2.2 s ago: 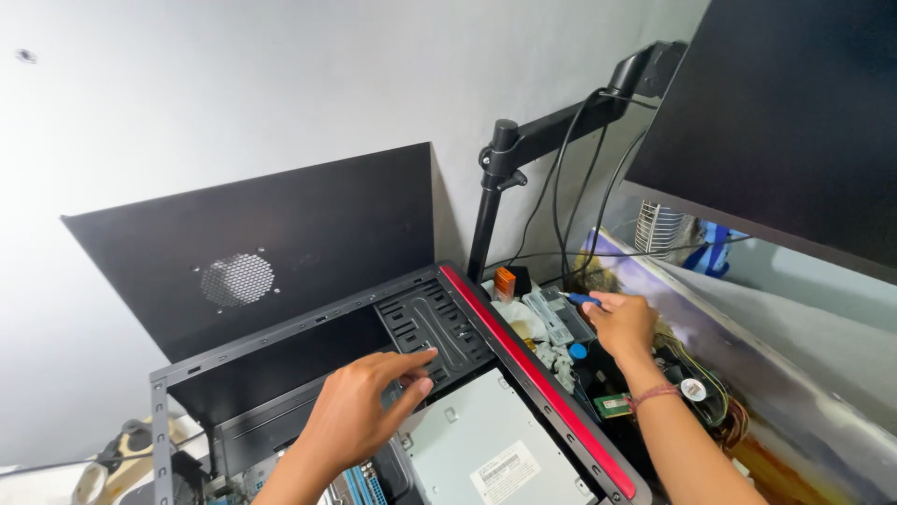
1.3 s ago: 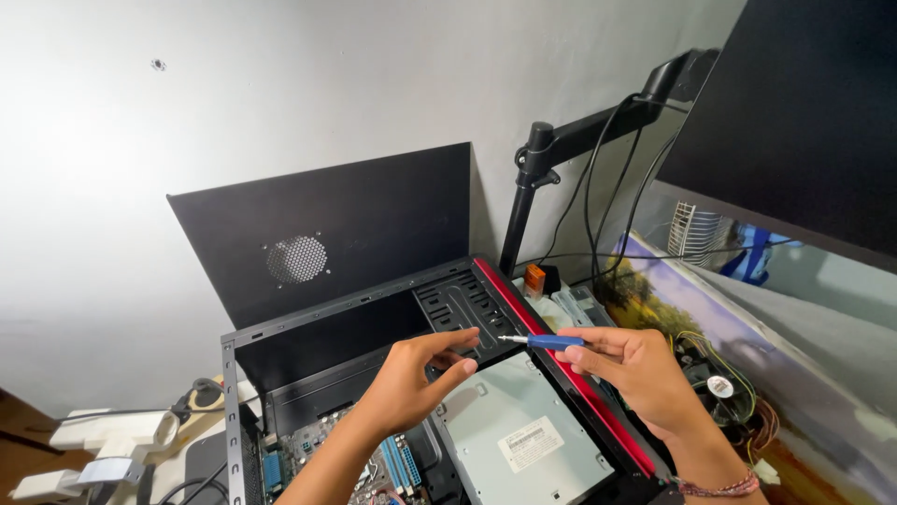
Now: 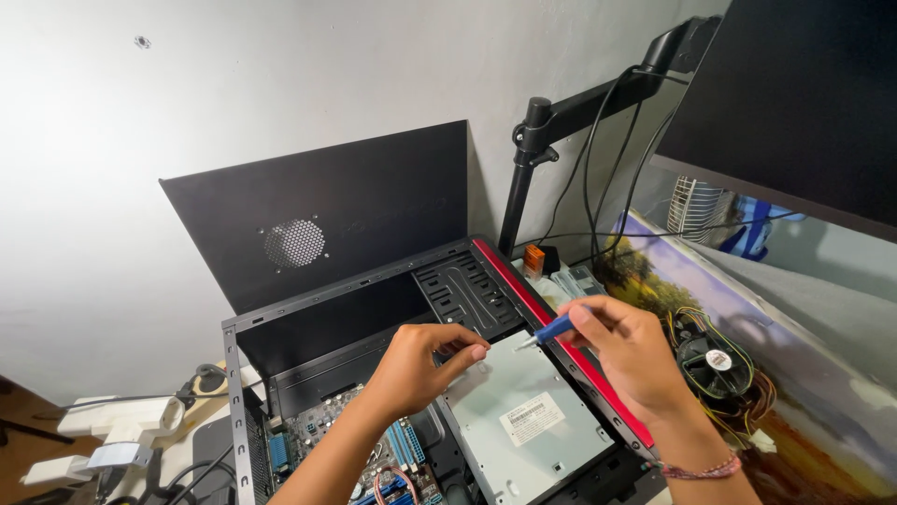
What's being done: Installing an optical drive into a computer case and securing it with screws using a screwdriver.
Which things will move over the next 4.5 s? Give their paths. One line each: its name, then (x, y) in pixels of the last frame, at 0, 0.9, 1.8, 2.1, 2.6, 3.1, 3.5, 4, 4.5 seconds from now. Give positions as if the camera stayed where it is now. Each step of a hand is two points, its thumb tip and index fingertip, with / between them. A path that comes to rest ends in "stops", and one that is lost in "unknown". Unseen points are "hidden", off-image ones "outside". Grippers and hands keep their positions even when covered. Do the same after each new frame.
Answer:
blue-handled screwdriver: (549, 331) (560, 370) (543, 383) (545, 384) (532, 364) (524, 370) (530, 376) (536, 384) (536, 386)
small metal screw: (489, 349) hidden hidden hidden hidden (488, 362) (491, 368) hidden hidden
left hand: (483, 353)/(483, 348) (457, 350)/(453, 357) (453, 336)/(448, 341) (455, 336)/(450, 340) (474, 359)/(477, 359) (486, 368)/(486, 363) (485, 372)/(483, 368) (483, 386)/(477, 375) (466, 400)/(467, 365)
right hand: (579, 312)/(562, 313) (533, 379)/(559, 368) (511, 492)/(515, 349) (507, 486)/(518, 347) (507, 381)/(507, 357) (489, 382)/(492, 363) (498, 381)/(502, 367) (505, 390)/(503, 375) (505, 392)/(501, 377)

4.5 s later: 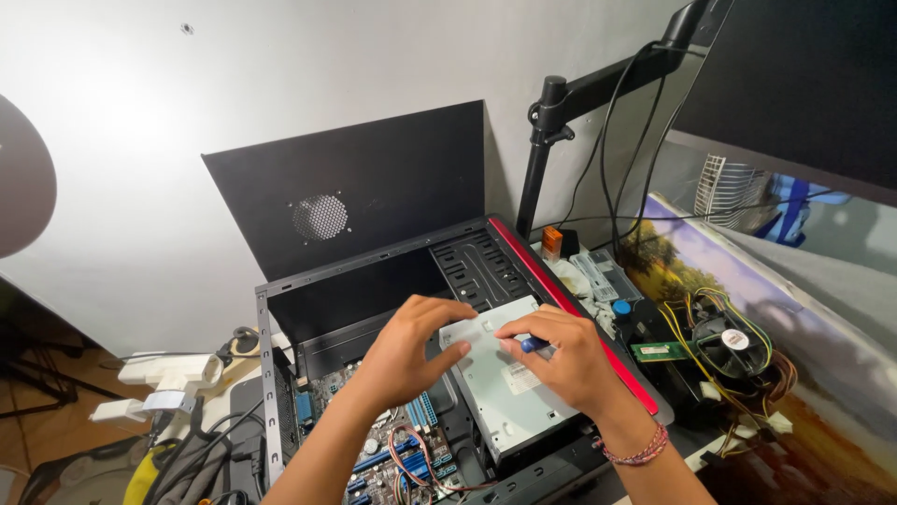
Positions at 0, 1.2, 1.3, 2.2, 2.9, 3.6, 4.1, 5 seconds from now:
blue-handled screwdriver: (534, 344) (525, 388) (530, 405) (533, 414) (522, 435) (515, 432) (507, 432) (522, 431)
left hand: (467, 353)/(470, 322) (469, 384)/(454, 322) (469, 390)/(456, 318) (483, 407)/(451, 305) stops
right hand: (504, 348)/(501, 335) (500, 406)/(496, 393) (502, 422)/(499, 410) (507, 421)/(501, 406) (510, 440)/(499, 426) (512, 439)/(498, 429) (516, 442)/(499, 432) (518, 448)/(500, 432)

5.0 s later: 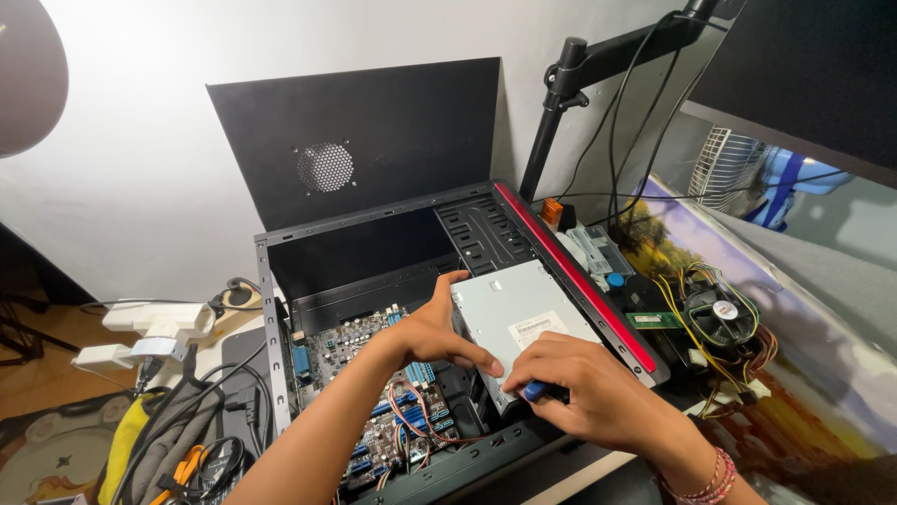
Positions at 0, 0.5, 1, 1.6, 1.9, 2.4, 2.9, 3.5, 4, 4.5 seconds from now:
blue-handled screwdriver: (535, 390) (537, 382) (527, 342) (531, 357) (528, 358) (526, 361) (512, 367) (522, 363) (502, 356) (508, 361)
right hand: (531, 407)/(514, 391) (524, 399)/(514, 386) (541, 330)/(515, 348) (515, 361)/(518, 372) (512, 364)/(515, 373) (505, 373)/(512, 377) (493, 385)/(497, 341) (504, 380)/(513, 352) (501, 365)/(480, 331) (490, 373)/(496, 352)

